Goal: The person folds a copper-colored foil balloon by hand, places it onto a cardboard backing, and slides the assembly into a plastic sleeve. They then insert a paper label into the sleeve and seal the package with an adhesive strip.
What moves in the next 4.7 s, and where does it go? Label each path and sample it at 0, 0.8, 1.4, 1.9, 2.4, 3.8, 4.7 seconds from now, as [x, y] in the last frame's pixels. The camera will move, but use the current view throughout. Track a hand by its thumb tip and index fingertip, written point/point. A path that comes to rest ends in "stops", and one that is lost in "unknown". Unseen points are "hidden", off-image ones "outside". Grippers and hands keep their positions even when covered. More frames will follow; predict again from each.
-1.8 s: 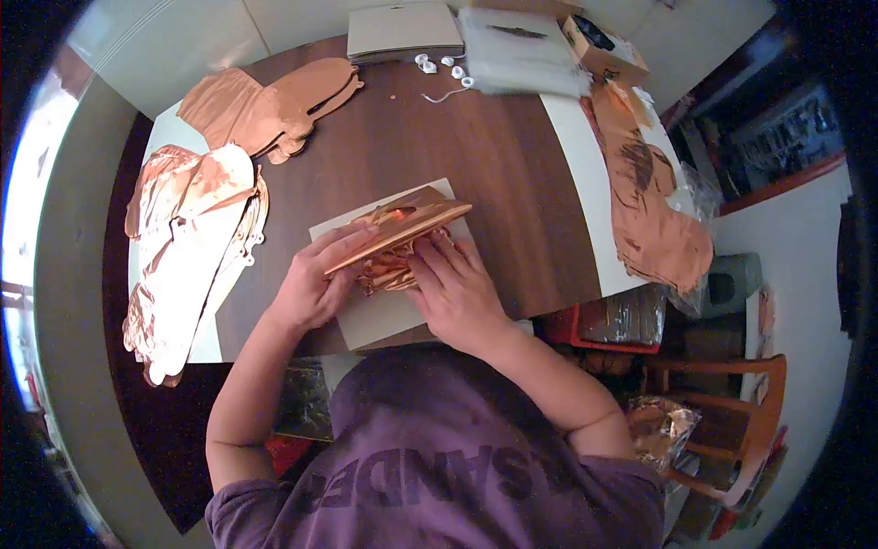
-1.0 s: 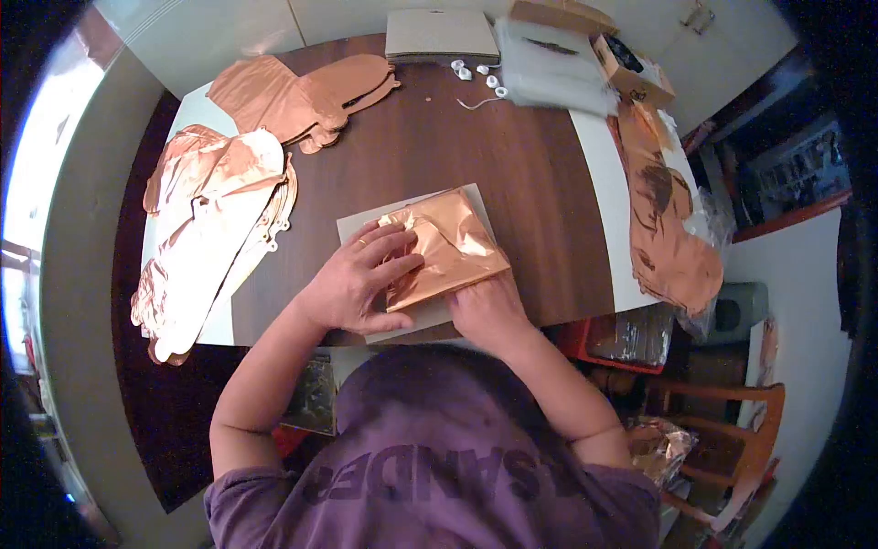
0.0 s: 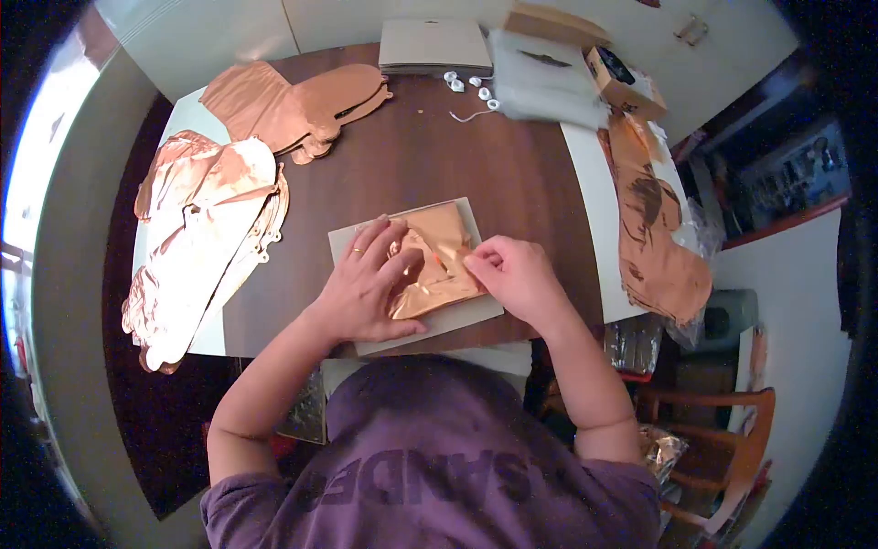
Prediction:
folded copper foil balloon: [428, 261] [424, 258] [414, 245] [411, 236] [408, 238] [410, 254] [396, 257]
left hand: [419, 323]/[418, 251] [382, 303]/[403, 267] [364, 254]/[384, 237] [365, 231]/[372, 219] [362, 239]/[378, 224] [368, 292]/[398, 263] [346, 283]/[327, 244]
right hand: [469, 260]/[477, 258] [478, 246]/[471, 234] [482, 254]/[484, 246] [465, 222]/[467, 211] [483, 234]/[482, 224] [464, 264]/[454, 276] [454, 266]/[449, 275]

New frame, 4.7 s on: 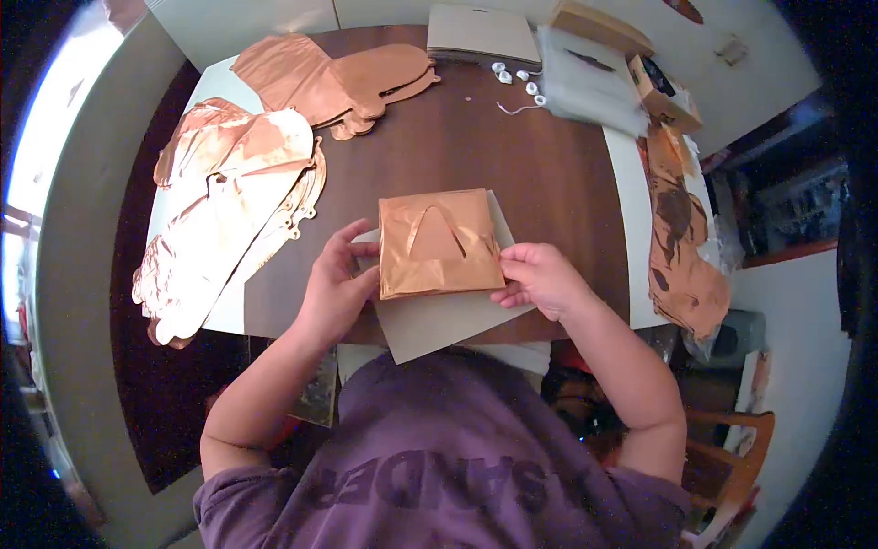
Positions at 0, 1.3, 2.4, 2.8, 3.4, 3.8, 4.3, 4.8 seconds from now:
left hand: [384, 268]/[365, 225] [397, 278]/[377, 216] [394, 275]/[363, 211] [395, 282]/[377, 204] [411, 315]/[442, 289] [406, 318]/[437, 292] [382, 331]/[398, 299] [419, 217]/[406, 192]
right hand: [496, 259]/[488, 268] [500, 254]/[506, 261] [497, 253]/[505, 255] [493, 256]/[503, 253] [493, 253]/[501, 247] [437, 335]/[439, 270] unknown

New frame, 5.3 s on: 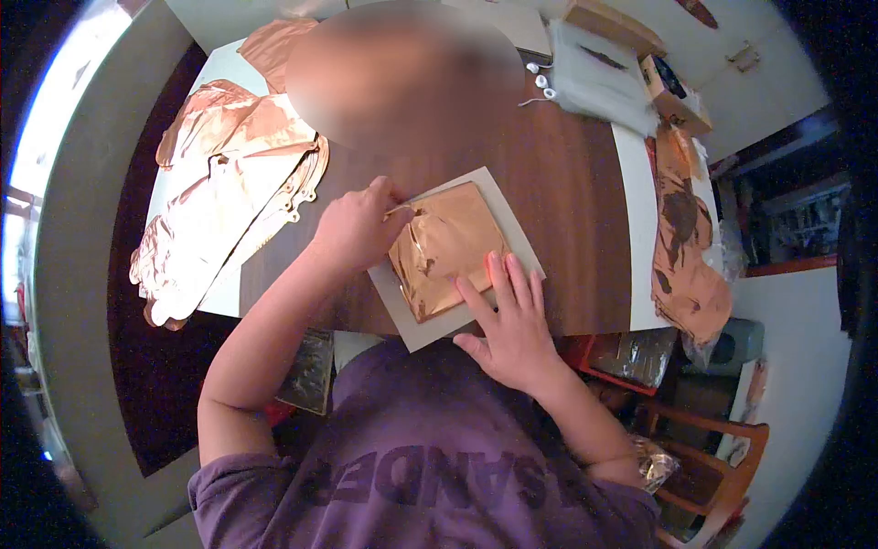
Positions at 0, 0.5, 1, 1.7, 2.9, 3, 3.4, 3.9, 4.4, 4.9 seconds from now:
folded copper foil balloon: [447, 248] [448, 239] [437, 247] [441, 239] [430, 247] [439, 246] [463, 278] [492, 316] [562, 247] [555, 257]
cardboard backing card: [451, 258] [451, 258] [451, 258] [451, 258] [451, 258] [451, 258] [465, 287] [480, 322] [555, 253] [549, 263]
left hand: [407, 213]/[394, 197] [465, 270]/[442, 196] [405, 242]/[408, 183] [466, 277]/[426, 203] [429, 278]/[392, 201] [456, 270]/[425, 201] unknown
right hand: [456, 338]/[464, 278] [477, 295]/[483, 268] [477, 267]/[483, 240] [478, 262]/[482, 229] [436, 246]/[438, 187] [438, 242]/[439, 184] [557, 235]/[545, 229] [500, 359]/[502, 342] [584, 279]/[573, 286] [575, 300]/[571, 293]

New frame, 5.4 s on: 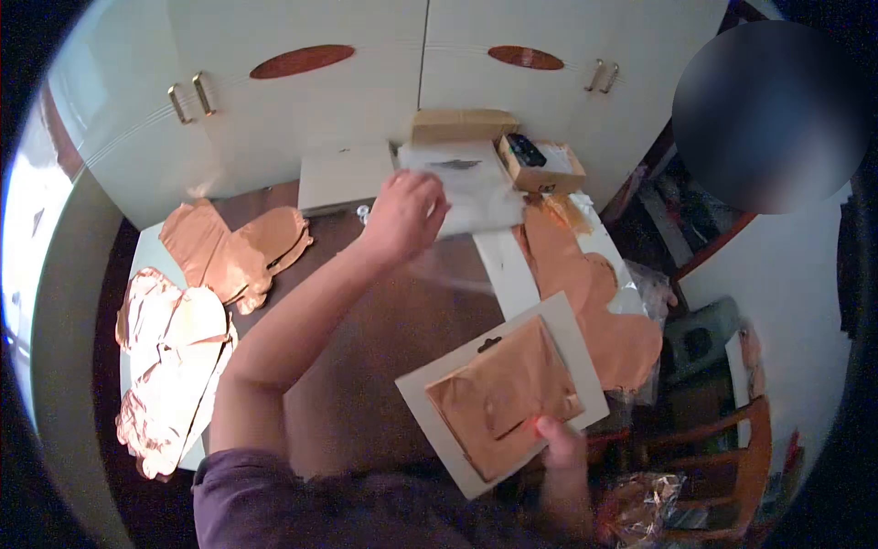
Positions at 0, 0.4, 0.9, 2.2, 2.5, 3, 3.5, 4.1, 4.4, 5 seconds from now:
folded copper foil balloon: [505, 398] [433, 489] [426, 452] [413, 459] [416, 456] [392, 449] [393, 449] [373, 492] [382, 490] [376, 463]
cardboard backing card: [502, 394] [436, 485] [427, 449] [421, 457] [422, 454] [399, 447] [399, 448] [379, 488] [384, 485] [382, 452]
clear plastic sleeve: [439, 240] [400, 357] [405, 363] [378, 367] [372, 367] [349, 380] [371, 379] [368, 440] [376, 440] [378, 454]
left hand: [442, 205]/[438, 197] [371, 371]/[364, 362] [374, 410]/[373, 392] [347, 434]/[342, 421] [347, 430]/[339, 417] [373, 427]/[374, 408] [309, 408]/[293, 382] [323, 469]/[338, 466] [314, 455]/[317, 431] [348, 510]/[302, 454]
right hand: [541, 416]/[542, 391] [474, 483]/[463, 464] [463, 460]/[452, 436] [442, 478]/[445, 478] [445, 476]/[446, 477] [417, 470]/[415, 472] [421, 472]/[419, 469] [484, 483]/[453, 463] [440, 435]/[429, 428] [423, 507]/[453, 448]

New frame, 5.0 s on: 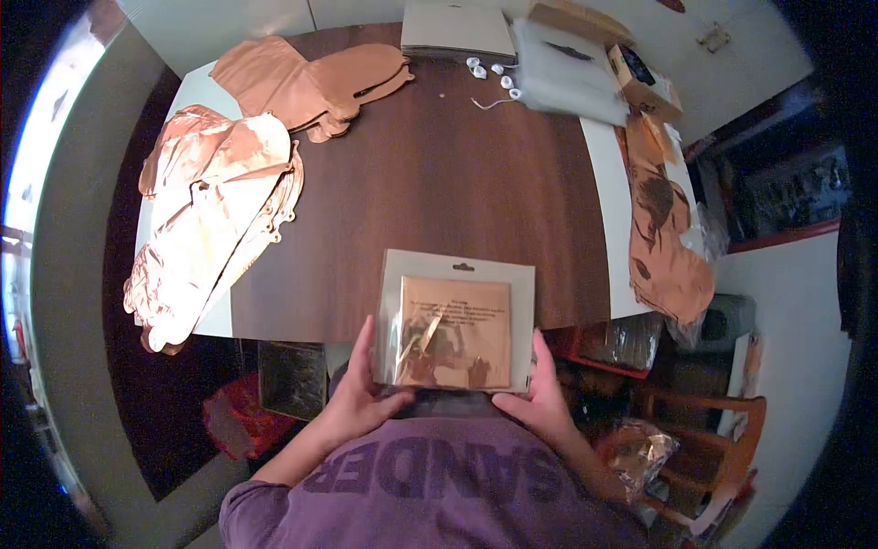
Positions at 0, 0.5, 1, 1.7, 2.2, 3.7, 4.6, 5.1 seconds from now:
folded copper foil balloon: [454, 334] [455, 301] [451, 287] [447, 278] [447, 278] [447, 278] [448, 275] [453, 274]
cardboard backing card: [456, 323] [455, 292] [450, 278] [449, 270] stops
clear plastic sleeve: [456, 324] [456, 295] [451, 284] [449, 274] stops
left hand: [407, 391]/[366, 314] [434, 365]/[432, 297] [413, 345]/[443, 308] [444, 339]/[475, 305] [440, 337]/[468, 303] [449, 342]/[466, 303] [451, 339]/[460, 322] [459, 334]/[466, 325]
right hand: [495, 395]/[534, 330] [504, 358]/[534, 304] [515, 342]/[528, 301] [541, 168]/[540, 168] [490, 88]/[488, 89] [443, 111]/[438, 110] [540, 314]/[536, 299] [517, 323]/[531, 306]

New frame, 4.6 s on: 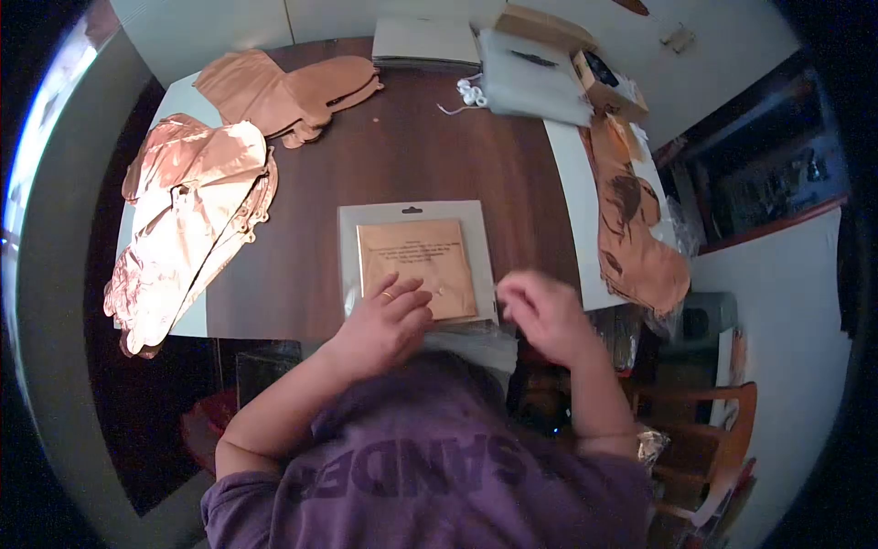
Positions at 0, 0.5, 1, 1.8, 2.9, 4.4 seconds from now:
folded copper foil balloon: [416, 270] [421, 270] [422, 274] [418, 241] [418, 261] [418, 260]
cardboard backing card: [416, 264] [418, 263] [420, 263] [416, 238] [418, 255] [418, 254]
clear plastic sleeve: [416, 268] [418, 267] [419, 267] [417, 245] [418, 261] [418, 261]
left hand: [421, 333]/[428, 314] [428, 327]/[434, 317] [437, 329]/[440, 311] [449, 288]/[442, 257] [454, 340]/[478, 312] [462, 351]/[478, 310]
right hand: [506, 300]/[502, 286] [487, 315]/[499, 298] [485, 315]/[492, 298] [483, 325]/[496, 299] [505, 337]/[510, 333] [500, 342]/[504, 335]

